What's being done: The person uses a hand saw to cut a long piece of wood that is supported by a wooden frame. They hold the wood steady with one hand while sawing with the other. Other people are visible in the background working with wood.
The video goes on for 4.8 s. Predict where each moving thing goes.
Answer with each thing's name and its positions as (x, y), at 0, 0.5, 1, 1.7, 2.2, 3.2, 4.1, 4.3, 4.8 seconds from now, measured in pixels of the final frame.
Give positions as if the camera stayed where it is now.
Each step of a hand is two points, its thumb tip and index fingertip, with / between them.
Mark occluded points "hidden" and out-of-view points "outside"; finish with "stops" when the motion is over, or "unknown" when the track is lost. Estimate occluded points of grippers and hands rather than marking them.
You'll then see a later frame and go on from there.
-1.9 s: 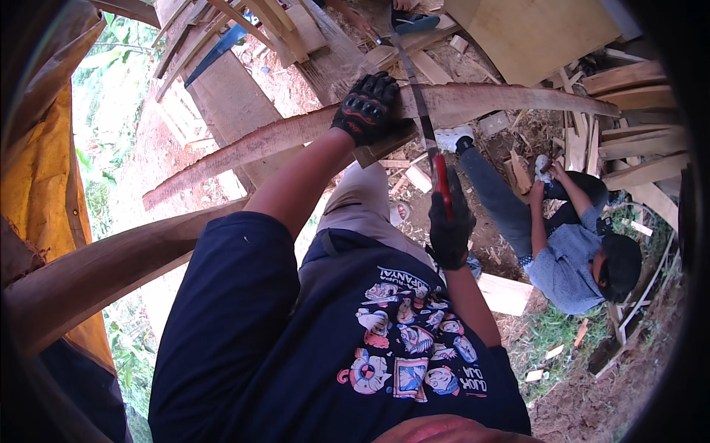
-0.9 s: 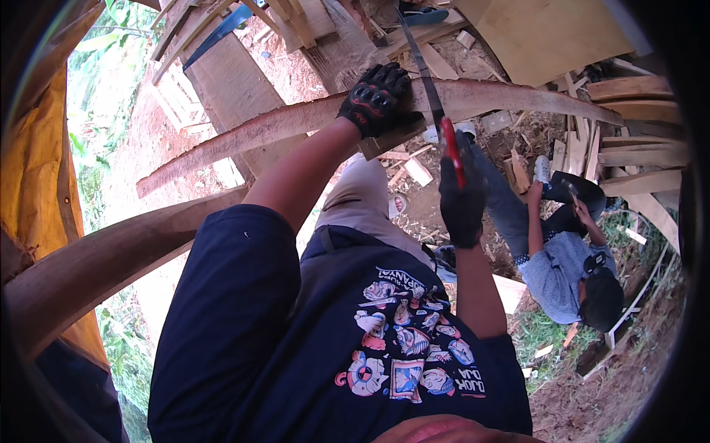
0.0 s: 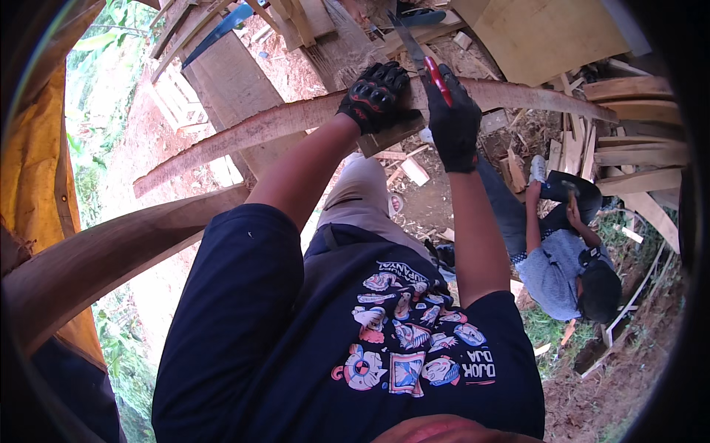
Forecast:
red-handled hand saw: (422, 60) (456, 152) (413, 47) (430, 89) (443, 120) (438, 99) (420, 58) (410, 36) (422, 62)
right hand: (433, 98)/(437, 79) (466, 218)/(473, 197) (425, 77)/(431, 63) (452, 133)/(456, 114) (461, 186)/(464, 163) (467, 158)/(470, 142) (442, 91)/(446, 76) (431, 73)/(435, 59) (436, 111)/(444, 91)

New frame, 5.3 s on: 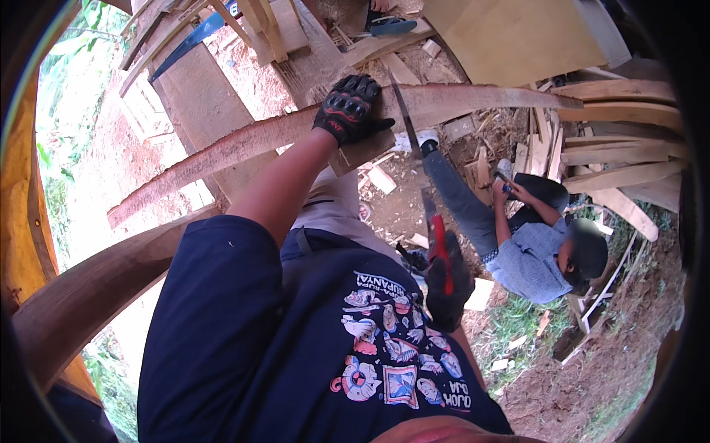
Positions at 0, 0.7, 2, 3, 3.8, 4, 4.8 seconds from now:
red-handled hand saw: (424, 183) (427, 177) (398, 96) (409, 107) (411, 102) (410, 101) (402, 80)
long bark-edged wooden plank: (353, 113) (349, 113) (338, 105) (342, 107) stops
left hand: (389, 123)/(374, 90) (389, 123)/(373, 89) (371, 119)/(365, 86) (380, 122)/(369, 88) stops
right hand: (435, 246)/(444, 221) (443, 237)/(449, 215) (395, 154)/(411, 129) (416, 161)/(427, 138) (420, 154)/(430, 131) (415, 151)/(425, 128) (407, 125)/(416, 103)

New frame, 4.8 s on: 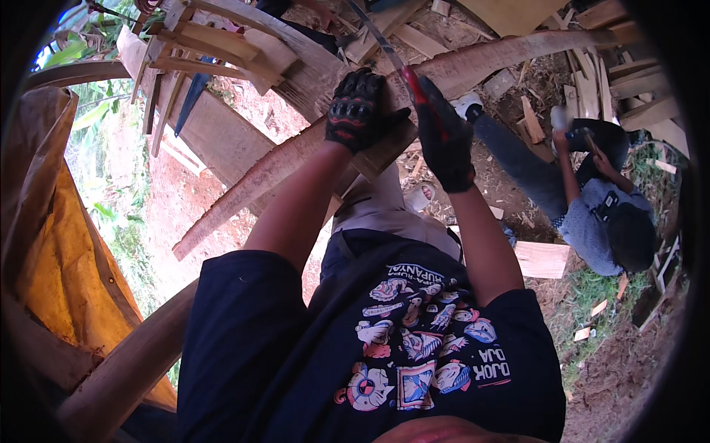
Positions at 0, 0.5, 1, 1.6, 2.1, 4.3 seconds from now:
red-handled hand saw: (399, 64) (395, 64) (431, 132) (438, 139) (402, 71) (429, 100)
long bark-edged wooden plank: (361, 107) (362, 109) (361, 115) (362, 113) (362, 110) (373, 117)
right hand: (423, 112)/(424, 85) (419, 110)/(420, 84) (455, 196)/(458, 170) (465, 209)/(467, 182) (430, 123)/(432, 96) (479, 157)/(475, 131)

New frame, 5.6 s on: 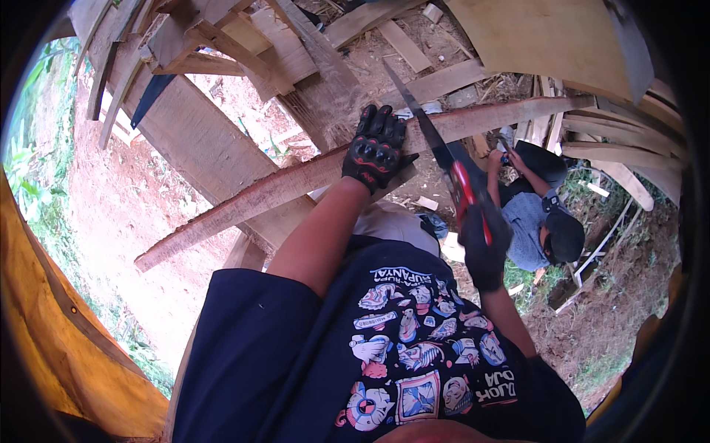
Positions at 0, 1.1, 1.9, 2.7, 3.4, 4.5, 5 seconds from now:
red-handled hand saw: (438, 148) (445, 190) (433, 195) (429, 194) (422, 172) (447, 158) (442, 147)
long bark-edged wooden plank: (373, 150) (371, 144) (363, 134) (361, 136) (364, 137) (373, 126) (376, 139)
left hand: (407, 154)/(400, 120) (408, 154)/(394, 117) (403, 143)/(393, 107) (393, 142)/(385, 110) (395, 145)/(387, 114) (406, 141)/(391, 111) (415, 150)/(401, 115)
right hand: (464, 202)/(466, 180) (454, 241)/(461, 217) (434, 237)/(446, 220) (428, 253)/(437, 235) (424, 232)/(432, 215) (444, 196)/(453, 171) (458, 171)/(462, 151)

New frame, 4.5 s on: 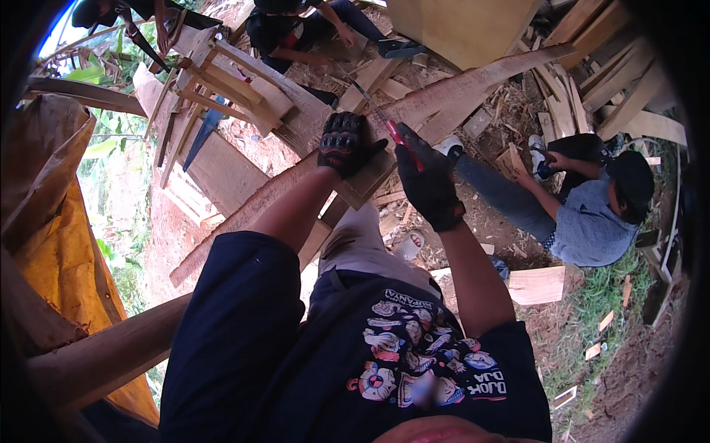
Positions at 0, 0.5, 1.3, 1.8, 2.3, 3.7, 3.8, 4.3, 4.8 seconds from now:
red-handled hand saw: (380, 115) (381, 115) (359, 94) (401, 148) (369, 106) (396, 131) (380, 117) (410, 145) (426, 185)
right hand: (401, 154)/(401, 129) (404, 126)/(403, 111) (377, 105)/(381, 96) (440, 187)/(434, 162) (399, 134)/(394, 116) (435, 165)/(434, 146) (418, 145)/(417, 127) (444, 204)/(443, 182) (466, 243)/(468, 240)

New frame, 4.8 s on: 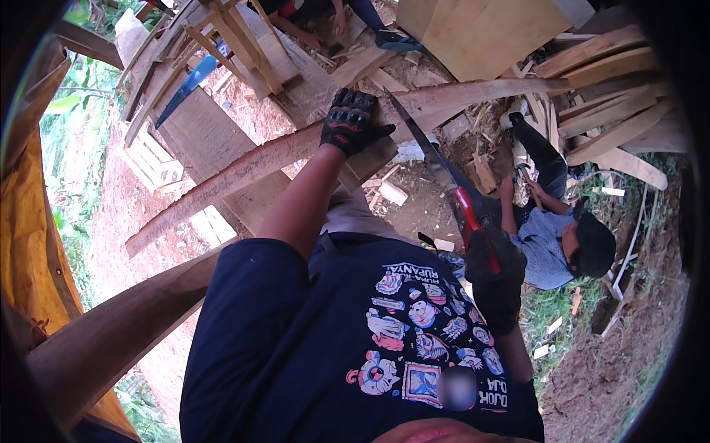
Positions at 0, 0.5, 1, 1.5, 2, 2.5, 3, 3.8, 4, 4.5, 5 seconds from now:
red-handled hand saw: (444, 177) (387, 86) (419, 142) (391, 88) (393, 80) (388, 80) (392, 86) (417, 137) (412, 124) stops
long bark-edged wooden plank: (352, 124) (352, 128) (350, 123) (348, 121) (345, 110) (343, 117) (345, 112) (335, 106) (331, 109) stops
left hand: (391, 127)/(374, 103) (395, 133)/(375, 108) (392, 129)/(372, 105) (390, 125)/(370, 104) (381, 112)/(361, 95) (388, 119)/(366, 99) (387, 124)/(361, 94) (378, 123)/(349, 92) stops
right hand: (475, 236)/(475, 234) (408, 107)/(406, 91) (445, 198)/(445, 175) (406, 123)/(406, 101) (412, 111)/(413, 93) (410, 106)/(411, 91) (419, 115)/(419, 99) (431, 182)/(431, 162) (425, 165)/(427, 146) (428, 183)/(430, 161) (425, 189)/(430, 163)

